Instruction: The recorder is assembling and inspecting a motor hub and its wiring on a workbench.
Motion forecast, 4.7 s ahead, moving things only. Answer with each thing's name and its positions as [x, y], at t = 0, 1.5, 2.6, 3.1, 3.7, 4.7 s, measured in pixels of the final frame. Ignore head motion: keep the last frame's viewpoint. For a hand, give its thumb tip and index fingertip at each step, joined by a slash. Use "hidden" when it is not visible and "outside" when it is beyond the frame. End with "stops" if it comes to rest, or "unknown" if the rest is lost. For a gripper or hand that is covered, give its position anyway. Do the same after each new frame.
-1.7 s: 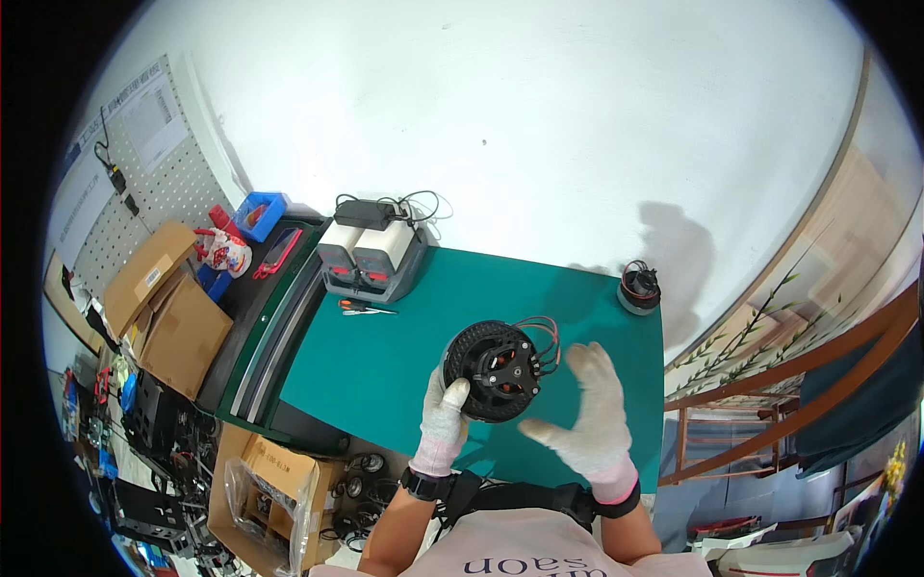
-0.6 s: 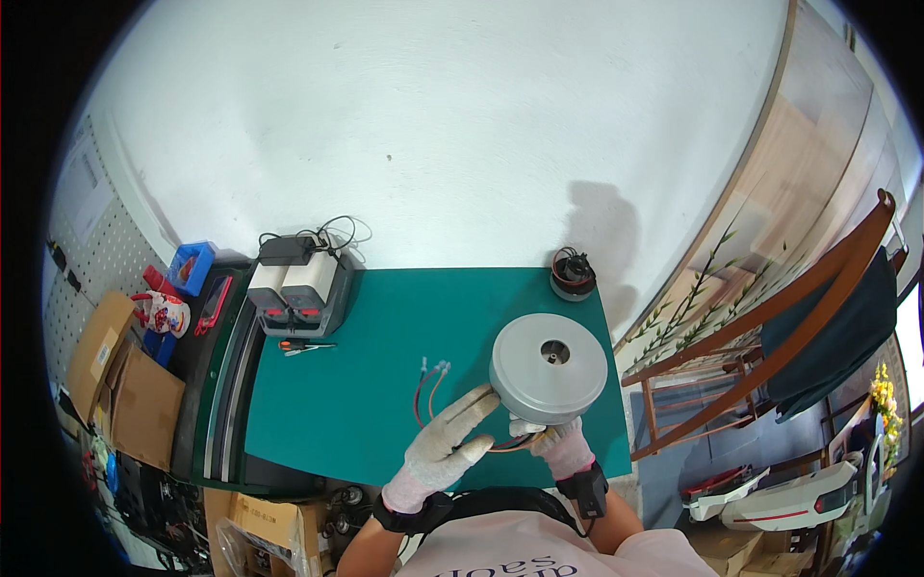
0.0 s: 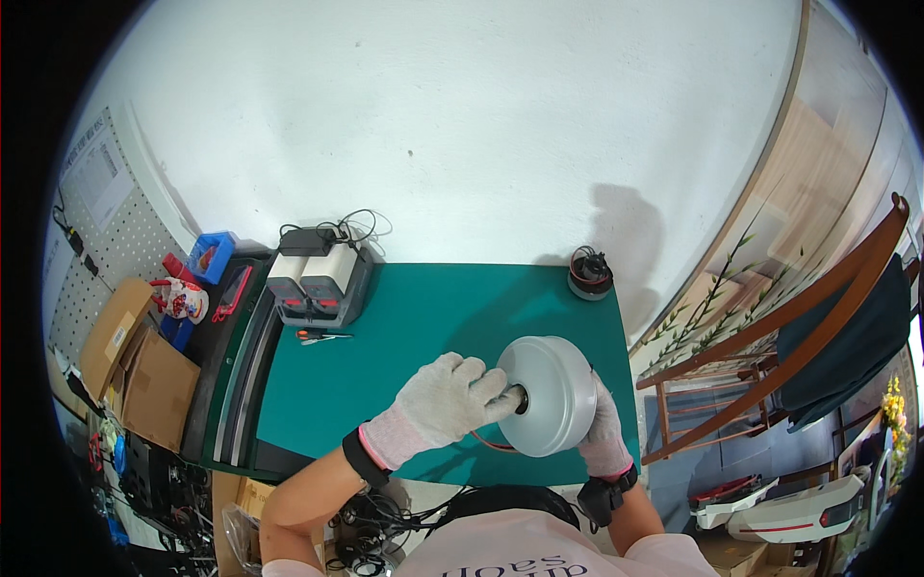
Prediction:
black and silver motor with wires: [550, 395] [574, 388] [572, 381] [605, 390] [526, 431] [568, 360]
left hand: [482, 401]/[512, 396] [514, 420]/[546, 390] [527, 436]/[547, 382] [468, 463]/[472, 444] [457, 408]/[488, 374] [538, 410]/[537, 365]
right hand: [586, 375]/[566, 363] [617, 381]/[596, 354] [615, 384]/[591, 360] [618, 383]/[581, 364] [569, 407]/[543, 380] [583, 366]/[549, 373]

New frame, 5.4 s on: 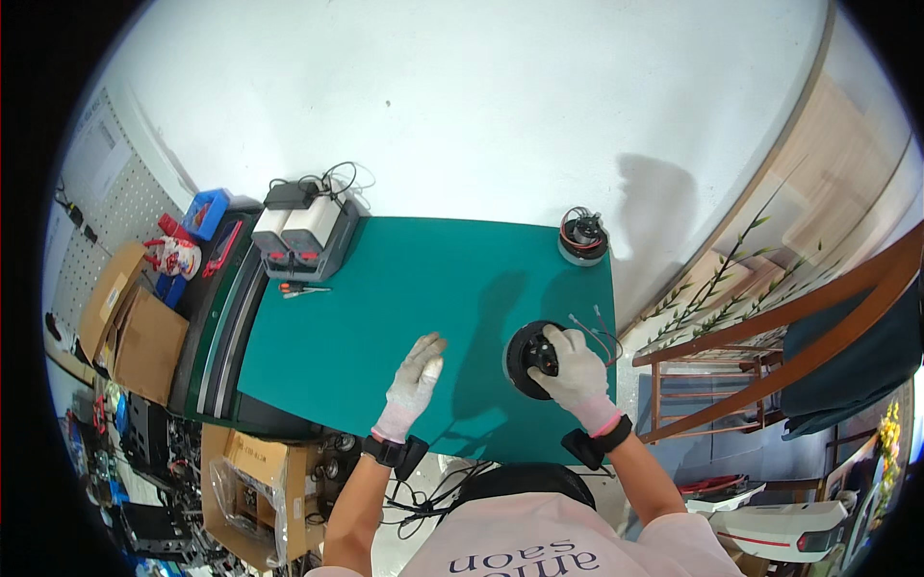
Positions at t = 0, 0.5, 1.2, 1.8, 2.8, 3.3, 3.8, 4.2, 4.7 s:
black and silver motor with wires: [540, 361] [520, 383] [518, 385] [523, 385] [522, 388] [518, 396] [513, 399] [484, 392] [484, 391]
left hand: [441, 363]/[442, 345] [435, 374]/[435, 367] [531, 352]/[543, 349] [495, 376]/[488, 378] [488, 353]/[487, 350] [491, 378]/[496, 368] [482, 390]/[486, 377] [454, 406]/[455, 388] [457, 411]/[452, 395]
right hand: [537, 369]/[552, 327] [520, 399]/[510, 369] [553, 393]/[559, 367] [529, 440]/[534, 425] [531, 428]/[525, 422] [529, 431]/[527, 424] [534, 429]/[534, 421] [525, 398]/[515, 400] [528, 385]/[518, 389]

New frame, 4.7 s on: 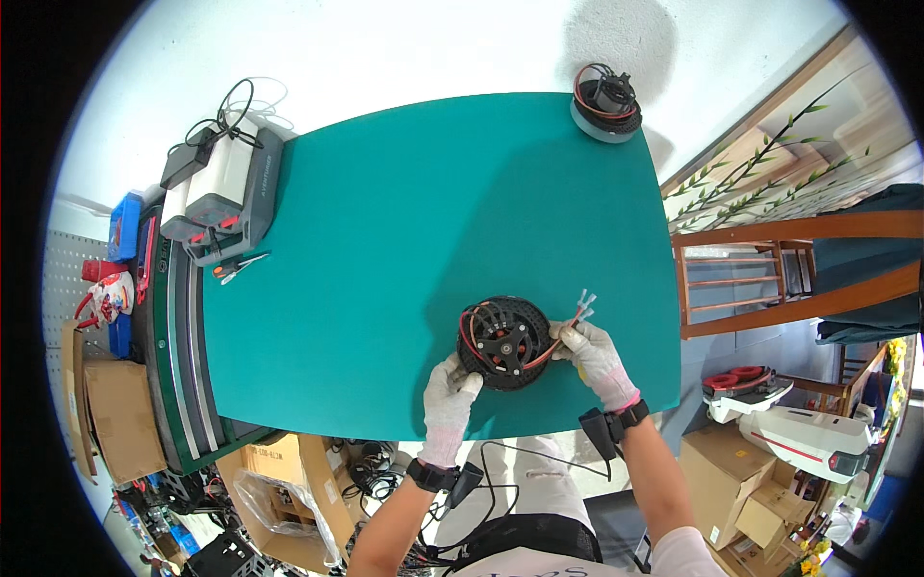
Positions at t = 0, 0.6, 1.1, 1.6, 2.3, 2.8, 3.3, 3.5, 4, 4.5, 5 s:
black and silver motor with wires: [505, 343] [513, 341] [525, 334] [516, 334] [516, 330] [517, 322] [522, 327] [519, 332] [521, 337] [511, 347] [511, 344]
left hand: [476, 379]/[463, 355] [455, 348]/[445, 320] [467, 334]/[462, 298] [463, 341]/[466, 310] [467, 349]/[471, 316] [469, 355]/[476, 324] [466, 352]/[472, 327] [463, 355]/[468, 324] [454, 356]/[448, 319] [461, 364]/[462, 341] [467, 357]/[470, 332]
right hand: [567, 328]/[551, 331] [564, 335]/[561, 331] [539, 357]/[542, 358] [538, 345]/[541, 348] [534, 336]/[540, 325] [529, 332]/[543, 287] [527, 329]/[523, 281] [527, 336]/[531, 291] [559, 339]/[560, 317] [554, 365]/[559, 340] [562, 353]/[562, 331]

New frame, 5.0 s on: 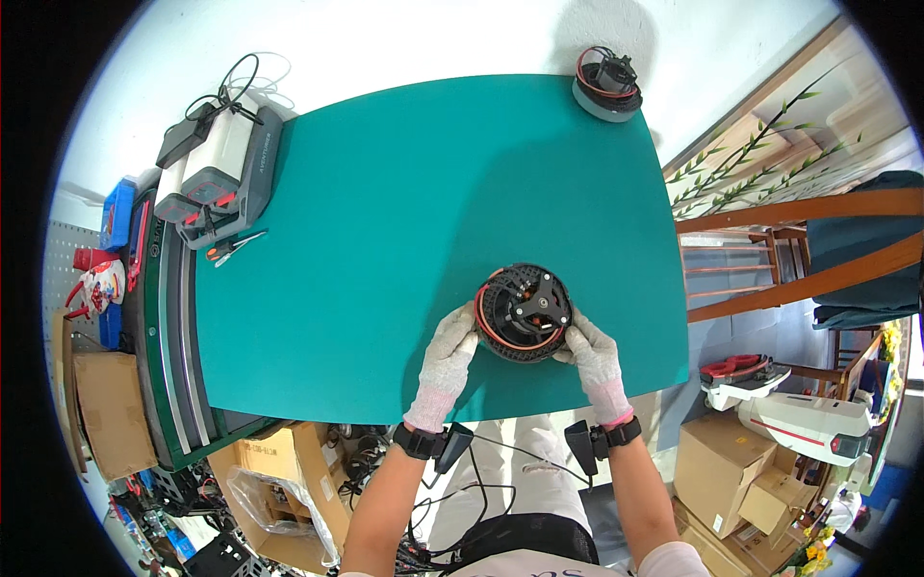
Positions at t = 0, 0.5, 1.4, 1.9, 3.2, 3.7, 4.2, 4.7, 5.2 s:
black and silver motor with wires: [523, 313] [517, 319] [533, 192] [519, 96] [536, 83] stops
cardboard box with printed flap: [279, 492] [279, 492] [279, 492] [279, 492] [279, 492] [279, 492] [297, 485] [271, 497] [262, 490]
clear plastic box liner: [274, 505] [274, 505] [274, 505] [274, 505] [274, 505] [274, 505] [294, 503] [259, 500] [261, 505]
left hand: [473, 333]/[476, 307] [468, 336]/[469, 315] [452, 297]/[407, 234] unknown
right hand: [570, 328]/[568, 308] [565, 339]/[567, 316] [537, 206]/[538, 146] [522, 102]/[529, 72] [457, 231]/[430, 172] [336, 393]/[303, 349] [320, 358]/[286, 317] stops

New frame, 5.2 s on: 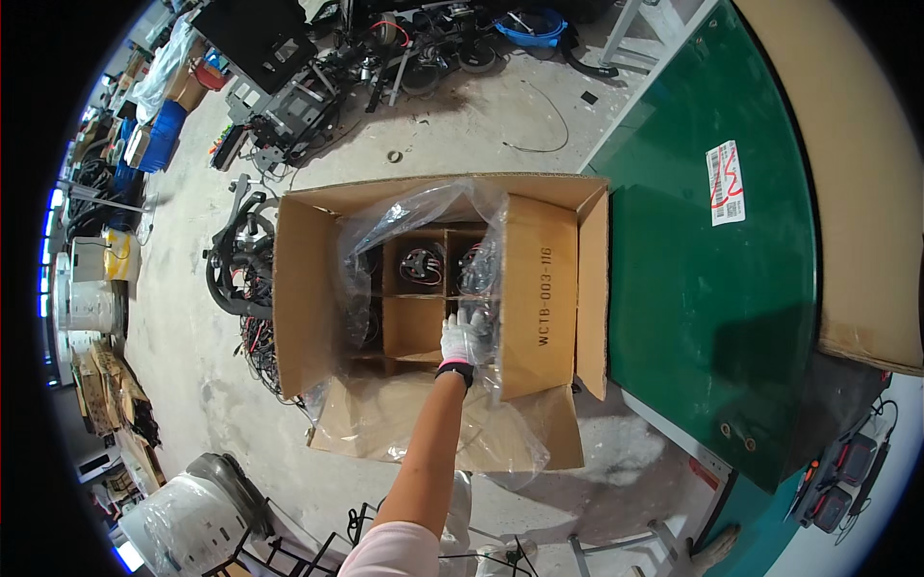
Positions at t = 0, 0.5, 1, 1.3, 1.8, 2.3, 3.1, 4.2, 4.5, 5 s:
black and silver motor with wires: [468, 322] [463, 313] [486, 421] [587, 568] outside outside outside outside outside outside
left hand: [480, 336]/[475, 312] [476, 311]/[470, 318] [471, 442]/[491, 408] outside/[609, 556] outside outside outside outside outside outside
right hand: [685, 539]/[730, 530] [687, 539]/[734, 527] [670, 534]/[719, 517] [652, 559]/[687, 545] outside outside outside outside outside outside

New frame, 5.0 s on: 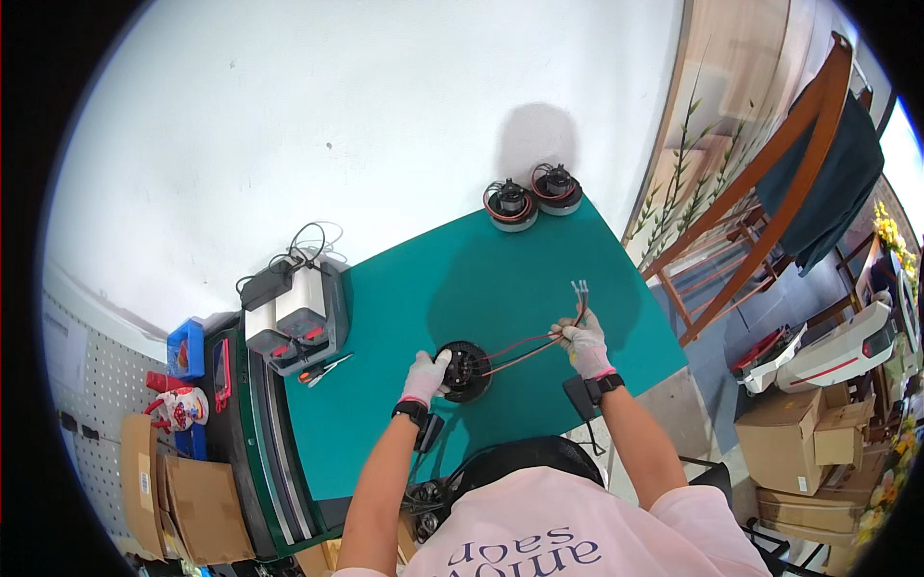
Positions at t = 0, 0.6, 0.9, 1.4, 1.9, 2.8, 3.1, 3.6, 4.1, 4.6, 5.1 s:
black and silver motor with wires: [462, 371] [473, 391] stops
left hand: [447, 352]/[436, 363] [477, 407]/[470, 374] [482, 412]/[470, 379] [519, 335]/[523, 301] [501, 334]/[501, 303] [509, 375]/[516, 350] [525, 382]/[533, 355] [559, 384]/[563, 357] [579, 372]/[581, 364] [525, 489]/[546, 477] [512, 530]/[538, 498]
right hand: [564, 329]/[574, 306] [578, 331]/[584, 310] [586, 322]/[582, 313] [532, 328]/[520, 322] [523, 341]/[513, 329] [508, 386]/[507, 376] [537, 396]/[536, 386] [572, 406]/[561, 373] [572, 399]/[554, 381] [571, 353]/[568, 342] [566, 353]/[564, 345]

